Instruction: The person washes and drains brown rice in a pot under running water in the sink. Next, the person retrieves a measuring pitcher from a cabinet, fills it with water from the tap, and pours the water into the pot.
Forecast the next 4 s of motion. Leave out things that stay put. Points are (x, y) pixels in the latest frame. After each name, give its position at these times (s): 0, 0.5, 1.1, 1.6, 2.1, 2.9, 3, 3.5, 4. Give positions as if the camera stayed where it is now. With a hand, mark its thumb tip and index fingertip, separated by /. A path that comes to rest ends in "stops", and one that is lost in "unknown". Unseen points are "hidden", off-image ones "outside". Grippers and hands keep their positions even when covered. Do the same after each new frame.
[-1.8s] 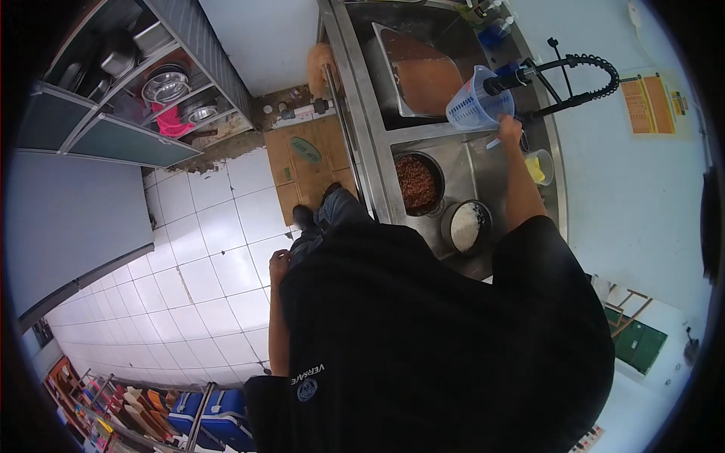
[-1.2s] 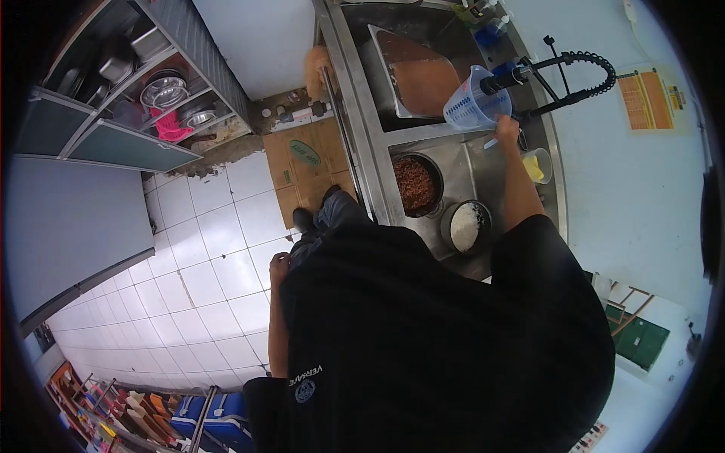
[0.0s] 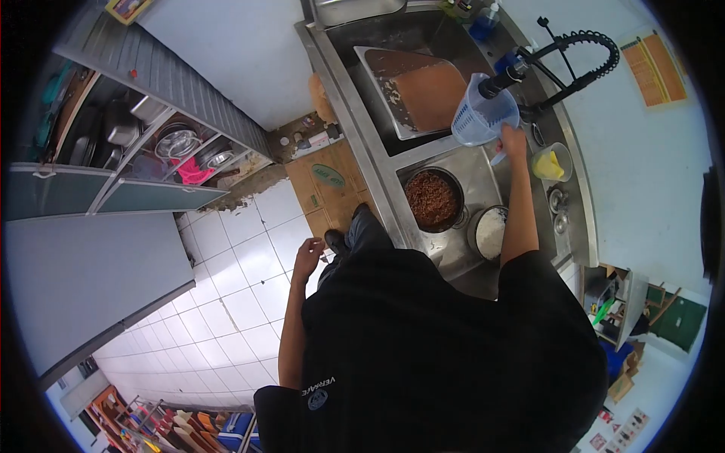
clear plastic measuring pitcher: (485, 112) (484, 111) (483, 114) (485, 115) (490, 119) (482, 119) (483, 121) stops
black spring-neck faucet: (561, 65) (561, 65) (561, 65) (561, 65) (557, 67) (559, 84) (557, 82) (548, 78) (552, 76)
left hand: (322, 243)/(320, 240) (322, 251)/(321, 251) (451, 150)/(448, 145) (494, 150)/(487, 153) (489, 147)/(483, 149) (483, 146)/(476, 153) (486, 148)/(478, 156) (493, 154)/(484, 162) (493, 151)/(483, 161)
right hand: (502, 125)/(501, 138) (506, 124)/(510, 122) (492, 134)/(506, 120) (499, 129)/(514, 126) (527, 56)/(524, 52) (543, 87)/(541, 85) (540, 86)/(537, 82) (525, 74)/(524, 69) (544, 83)/(540, 77)

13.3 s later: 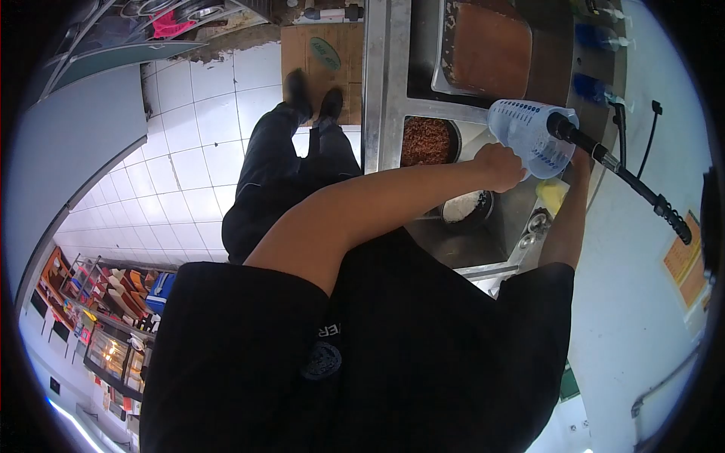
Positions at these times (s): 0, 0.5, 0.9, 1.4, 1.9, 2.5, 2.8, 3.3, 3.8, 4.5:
clear plastic measuring pitcher: (530, 136) (531, 136) (532, 135) (531, 138) (524, 171) (447, 198) (442, 205) (442, 205) (448, 210) (482, 191)
left hand: (523, 174)/(504, 172) (524, 173)/(505, 173) (523, 175)/(503, 172) (512, 181)/(499, 173) (352, 135)/(356, 124) (248, 147)/(248, 145) (253, 127)/(256, 126) (253, 134)/(255, 135) (252, 135)/(254, 136) (363, 138)/(357, 148)

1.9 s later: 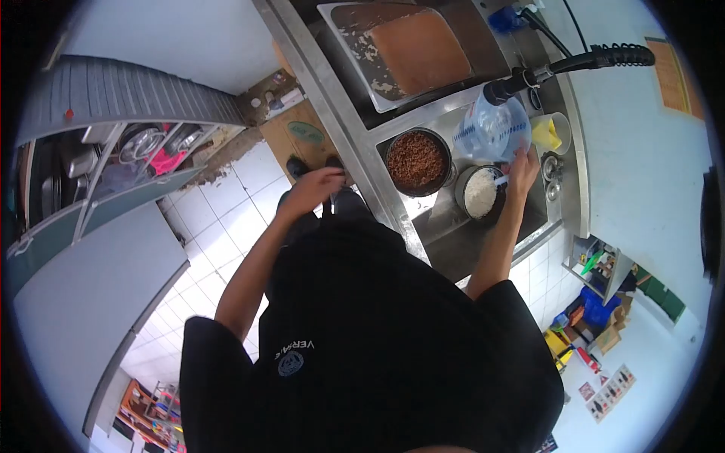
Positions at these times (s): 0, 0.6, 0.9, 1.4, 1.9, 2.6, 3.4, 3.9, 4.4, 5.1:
clear plastic measuring pitcher: (493, 128) (453, 194) (455, 203) (457, 203) (461, 204) (471, 169) (480, 78) (481, 85) (481, 88) (474, 80)
left hand: (338, 181)/(339, 173) (273, 233)/(273, 231) (268, 214)/(271, 213) (271, 219)/(274, 220) (270, 221)/(273, 221) (340, 178)/(343, 189) (475, 103)/(468, 120) (479, 106)/(470, 125) (496, 121)/(479, 142) (249, 239)/(253, 243)
right hand: (521, 149)/(518, 143) (476, 195)/(480, 189) (463, 198)/(478, 195) (452, 208)/(479, 187) (443, 201)/(471, 182) (493, 158)/(499, 157) (499, 107)/(494, 106) (511, 78)/(516, 75) (503, 112)/(507, 111) (507, 98)/(512, 94)

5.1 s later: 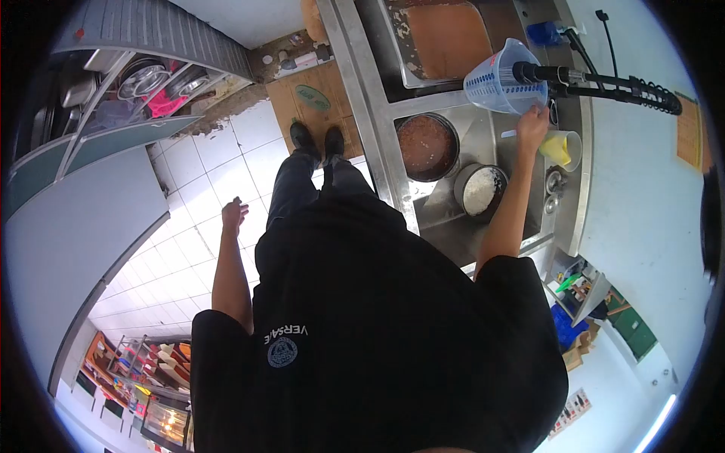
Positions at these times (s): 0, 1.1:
left hand: (239, 196)/(242, 200) (270, 200)/(271, 203)

